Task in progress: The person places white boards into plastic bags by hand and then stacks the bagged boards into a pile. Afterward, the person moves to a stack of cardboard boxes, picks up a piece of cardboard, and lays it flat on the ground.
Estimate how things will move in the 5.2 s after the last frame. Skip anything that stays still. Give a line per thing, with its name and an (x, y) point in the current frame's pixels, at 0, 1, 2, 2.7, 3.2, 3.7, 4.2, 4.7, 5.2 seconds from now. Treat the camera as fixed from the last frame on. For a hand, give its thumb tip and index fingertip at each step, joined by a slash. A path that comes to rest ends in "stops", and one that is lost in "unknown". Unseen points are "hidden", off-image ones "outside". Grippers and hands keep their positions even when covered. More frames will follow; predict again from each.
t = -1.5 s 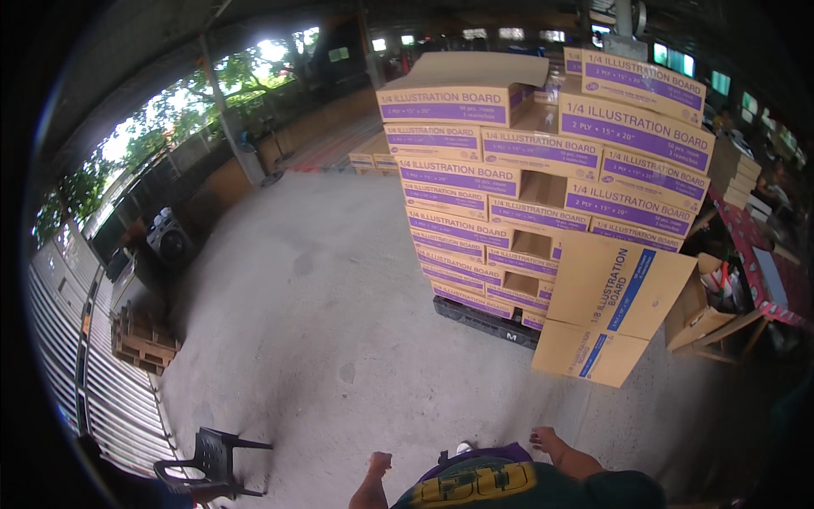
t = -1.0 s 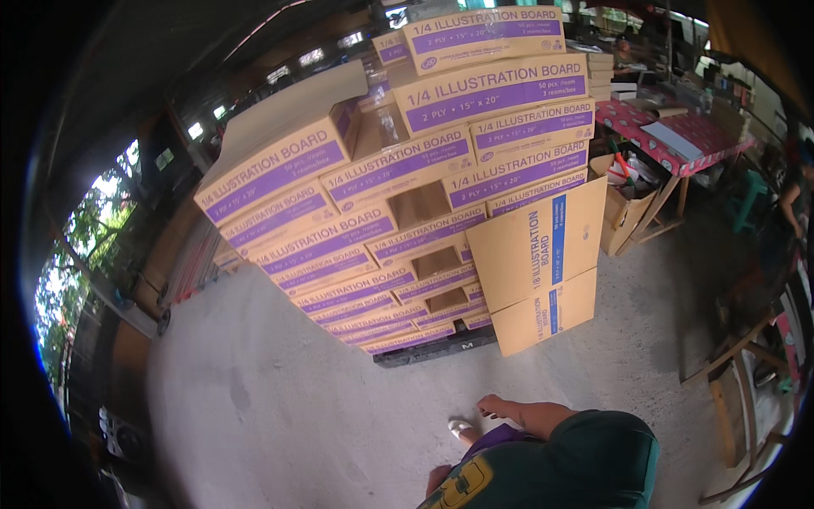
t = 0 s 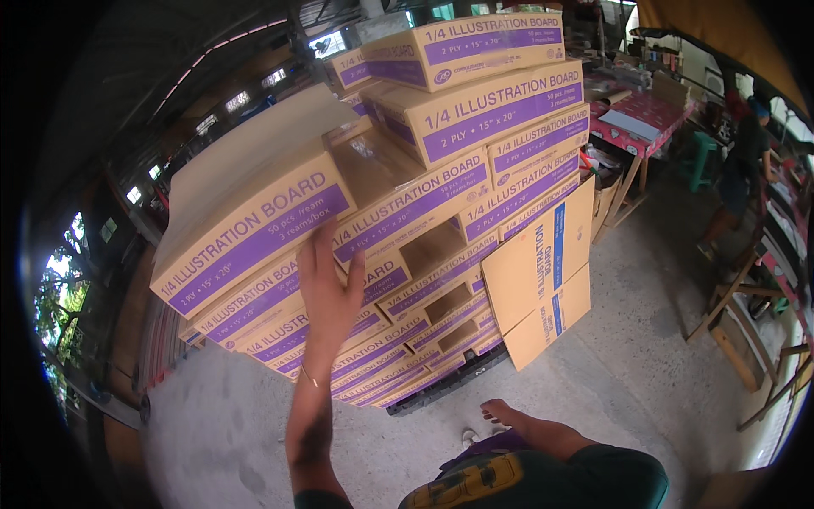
large brown cardboard sheets: (248, 153) (266, 133) (247, 168) (444, 290) (686, 425) (754, 451) hidden hidden hidden
left hand: (364, 254)/(333, 220) (292, 92)/(282, 86) (325, 135)/(318, 122) (482, 422)/(516, 387) (688, 415)/(677, 403) (764, 420)/(762, 417) (764, 439)/(767, 437) unknown
right hand: (481, 406)/(482, 407) (571, 392)/(569, 393) (569, 442)/(568, 439) (598, 460)/(596, 458) outside (659, 505)/(656, 504) (699, 490)/(695, 490) (750, 463)/(748, 462) unknown

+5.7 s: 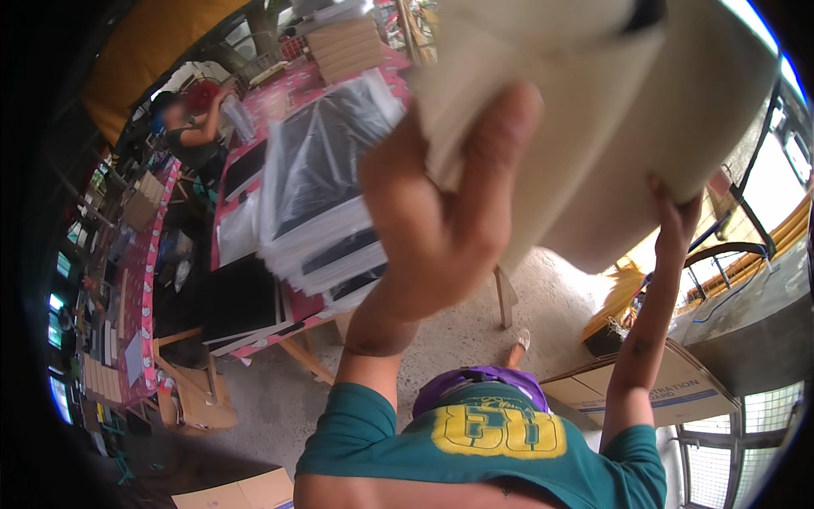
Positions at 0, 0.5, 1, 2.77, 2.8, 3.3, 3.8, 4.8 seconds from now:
large brown cardboard sheets: (598, 121) (491, 71) (460, 71) (422, 80) (419, 80) (404, 74) (408, 105) (385, 137)
left hand: (544, 102)/(511, 71) (468, 71)/(432, 54) (449, 120)/(426, 107) (403, 42)/(399, 47) (400, 46)/(396, 50) (386, 53)/(383, 60) (406, 104)/(403, 109) (404, 178)/(407, 187)
right hand: (654, 182)/(676, 162) (563, 94)/(572, 81) (560, 108)/(563, 91) (489, 59)/(467, 50) (487, 63)/(465, 52) (463, 61)/(442, 46) (436, 72)/(435, 76) (412, 47)/(414, 47)

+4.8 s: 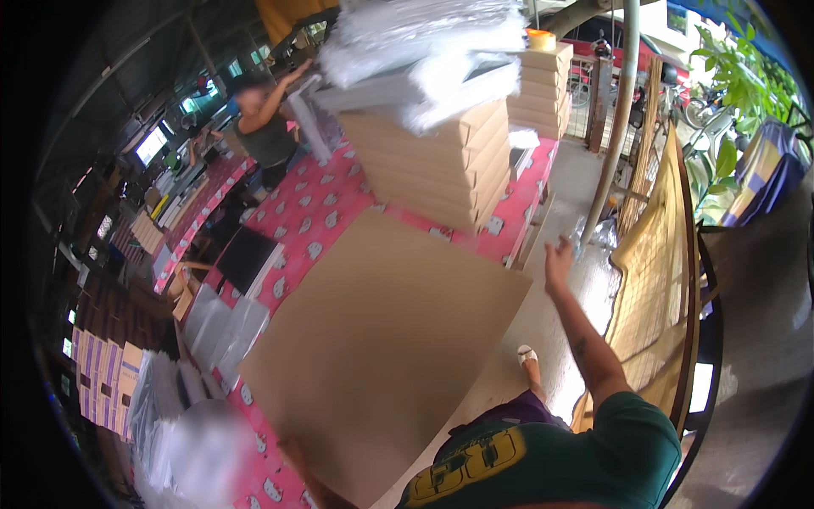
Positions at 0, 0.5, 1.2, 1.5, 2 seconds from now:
large brown cardboard sheets: (379, 350) (387, 327) stops
orange and blue tape dispenser: (541, 39) (541, 39) (531, 34) (544, 70) (503, 234)
left hand: (292, 436)/(285, 444) (343, 379)/(326, 378) (365, 425)/(352, 430) (363, 415)/(350, 418) (351, 404)/(339, 402)
right hand: (544, 242)/(559, 236) (541, 69)/(551, 59) (530, 48)/(541, 36) (555, 95)/(563, 80) (524, 267)/(525, 241)

